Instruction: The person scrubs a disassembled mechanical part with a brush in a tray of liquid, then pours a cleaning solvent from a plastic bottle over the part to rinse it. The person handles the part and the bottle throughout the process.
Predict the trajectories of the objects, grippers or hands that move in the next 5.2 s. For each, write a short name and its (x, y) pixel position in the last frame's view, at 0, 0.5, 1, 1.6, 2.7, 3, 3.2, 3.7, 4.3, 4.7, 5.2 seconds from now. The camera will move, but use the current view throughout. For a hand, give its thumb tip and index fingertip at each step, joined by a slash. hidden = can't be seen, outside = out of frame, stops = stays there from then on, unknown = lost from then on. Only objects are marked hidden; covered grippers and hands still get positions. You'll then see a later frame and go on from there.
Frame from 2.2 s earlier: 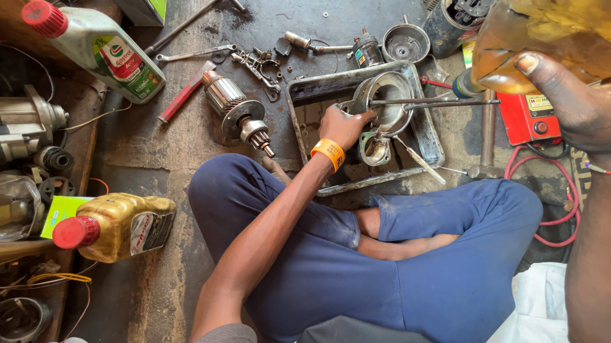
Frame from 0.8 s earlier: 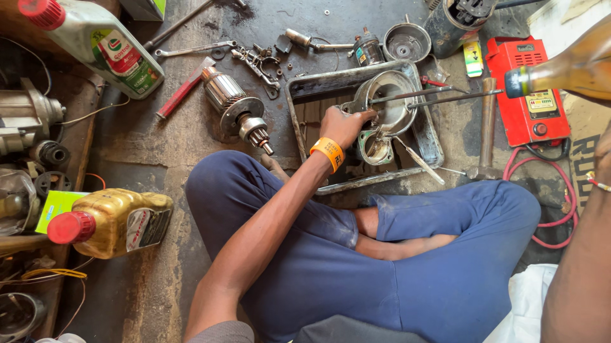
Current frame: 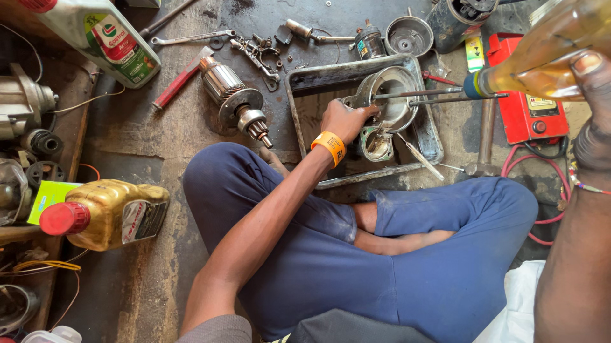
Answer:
clear plastic bottle of amber solvent with blue cap: (559, 52) (553, 54) (558, 54) (609, 39) (589, 48) (589, 49) (591, 50) (583, 95) (557, 76) (553, 71) (546, 70)
left hand: (376, 109)/(347, 117) (377, 108)/(350, 118) (377, 108)/(350, 118) (373, 106)/(353, 120) (376, 105)/(355, 121) (377, 106)/(354, 120) (376, 106)/(356, 120) (370, 105)/(361, 119) (375, 107)/(371, 117) stops
right hand: (583, 67)/(569, 37) (580, 67)/(563, 42) (591, 68)/(581, 54) outside/(602, 47) outside/(607, 35) outside/(607, 37) outside outside/(609, 84) (558, 93)/(556, 81) (546, 84)/(547, 61) (540, 83)/(538, 64)

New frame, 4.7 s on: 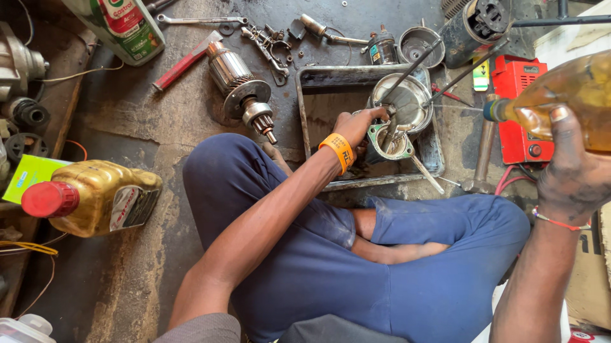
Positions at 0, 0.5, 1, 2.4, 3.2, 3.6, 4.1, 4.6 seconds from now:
metal starter motor housing with two long bolts: (399, 109) (399, 108) (399, 107) (398, 104) (417, 77) (413, 88) (412, 84) (422, 80)
clear plastic bottle of amber solvent with blue cap: (571, 100) (564, 98) (561, 93) (551, 102) (574, 143) (582, 101) (562, 74) (577, 83)
left hand: (384, 115)/(373, 125) (385, 113)/(376, 125) (386, 113)/(375, 125) (392, 110)/(359, 107) (372, 94)/(392, 73) (372, 117)/(391, 83) (379, 122)/(391, 78) (384, 121)/(394, 74)
right hand: (563, 112)/(566, 89) (557, 110)/(555, 91) (547, 106)/(553, 87) (528, 122)/(544, 101) outside/(594, 140) (570, 124)/(572, 106) (562, 88)/(567, 62) (585, 93)/(566, 82)

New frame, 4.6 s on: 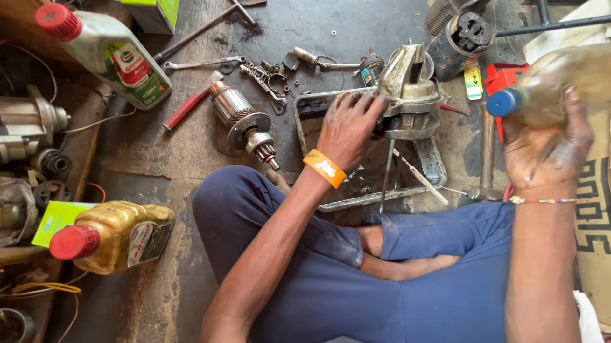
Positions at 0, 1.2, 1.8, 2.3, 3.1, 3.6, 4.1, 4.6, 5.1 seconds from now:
metal starter motor housing with two long bolts: (411, 97) (402, 91) (398, 95) (405, 100) (411, 111) (408, 124) (399, 119) (395, 113) (387, 107)
clear plastic bottle of amber solvent with blue cap: (563, 86) (532, 36) (528, 31) (542, 39) (562, 43) (561, 42) (560, 56) (554, 72) (543, 77)
left hand: (380, 138)/(383, 95) (388, 130)/(367, 86) (387, 127)/(358, 89) (385, 127)/(356, 89) (386, 126)/(371, 98) (387, 129)/(366, 115) (378, 128)/(365, 134) (370, 121)/(374, 127) (366, 118)/(373, 121)
right hand: (572, 95)/(552, 86) (562, 45)/(543, 39) (537, 49)/(515, 36) (533, 51)/(514, 43) (553, 52)/(544, 45) (545, 63)/(545, 31) (548, 78)/(547, 50) (551, 87)/(534, 71) (552, 96)/(535, 93)

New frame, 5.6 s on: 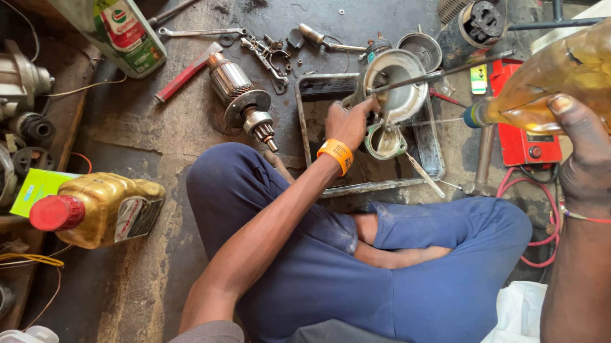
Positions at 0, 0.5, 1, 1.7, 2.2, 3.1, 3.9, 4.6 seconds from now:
metal starter motor housing with two long bolts: (392, 95) (395, 79) (412, 77) (417, 101) (414, 102) (418, 102) (416, 93) (397, 66)
clear plastic bottle of amber solvent with blue cap: (559, 86) (558, 40) (561, 31) (564, 14) (587, 5) outside (603, 35) (592, 36)
left hand: (374, 106)/(349, 110) (389, 111)/(367, 71) (385, 117)/(393, 80) (378, 112)/(400, 91) (373, 114)/(396, 93) (375, 132)/(399, 90) (376, 125)/(395, 81) (367, 90)/(356, 61)
right hand: (565, 101)/(547, 83) (597, 74)/(578, 57) unknown

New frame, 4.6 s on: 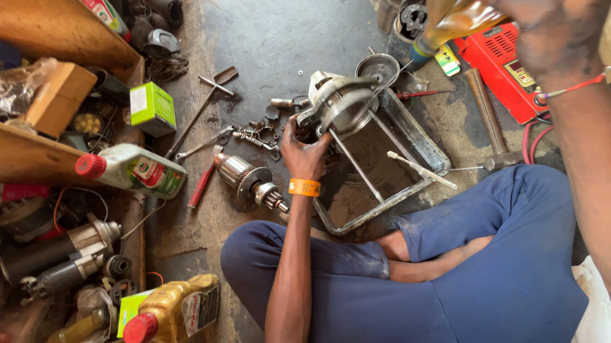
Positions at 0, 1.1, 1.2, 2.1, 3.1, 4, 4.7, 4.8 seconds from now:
metal starter motor housing with two long bolts: (342, 103) (348, 121) (345, 124) (346, 125) (344, 124) stops
clear plastic bottle of amber solvent with blue cap: (463, 17) (461, 25) (450, 29) (416, 67) (410, 69) (405, 68) (397, 76) (406, 77)
left hand: (328, 132)/(308, 116) (318, 133)/(340, 132) (316, 133)/(335, 132) (335, 134)/(338, 140) (335, 133)/(328, 145) (335, 133)/(327, 142) (334, 135)/(322, 143) (334, 134)/(318, 140)
right hand: (501, 17)/(506, 10) (467, 31)/(465, 33) (459, 38)/(459, 35) (394, 99)/(386, 66) (392, 110)/(393, 67) (387, 110)/(430, 57) (370, 118)/(397, 77) (384, 119)/(405, 76)

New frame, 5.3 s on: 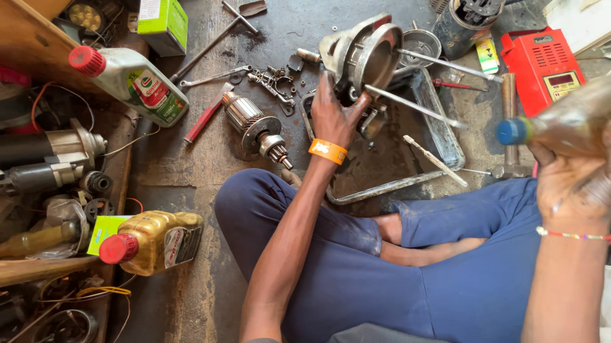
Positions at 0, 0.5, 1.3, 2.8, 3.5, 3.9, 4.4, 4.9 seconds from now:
metal starter motor housing with two long bolts: (363, 59) (403, 52) (368, 72) (389, 96) (398, 110) stops
clear plastic bottle of amber solvent with blue cap: (571, 122) (599, 152) (593, 109) (529, 82) (527, 67) (541, 61) (592, 36) outside
left hand: (367, 94)/(332, 70) (376, 112)/(357, 69) (357, 95)/(347, 92) (372, 104)/(351, 113) (380, 111)/(357, 120) (378, 112)/(358, 124) (380, 113)/(362, 122) (377, 111)/(358, 117)
right hand: outside/(592, 114) outside/(608, 128) (598, 131)/(594, 112) (482, 101)/(488, 57) (483, 95)/(480, 51) (495, 102)/(492, 63) (522, 80)/(517, 47) (536, 79)/(559, 45)

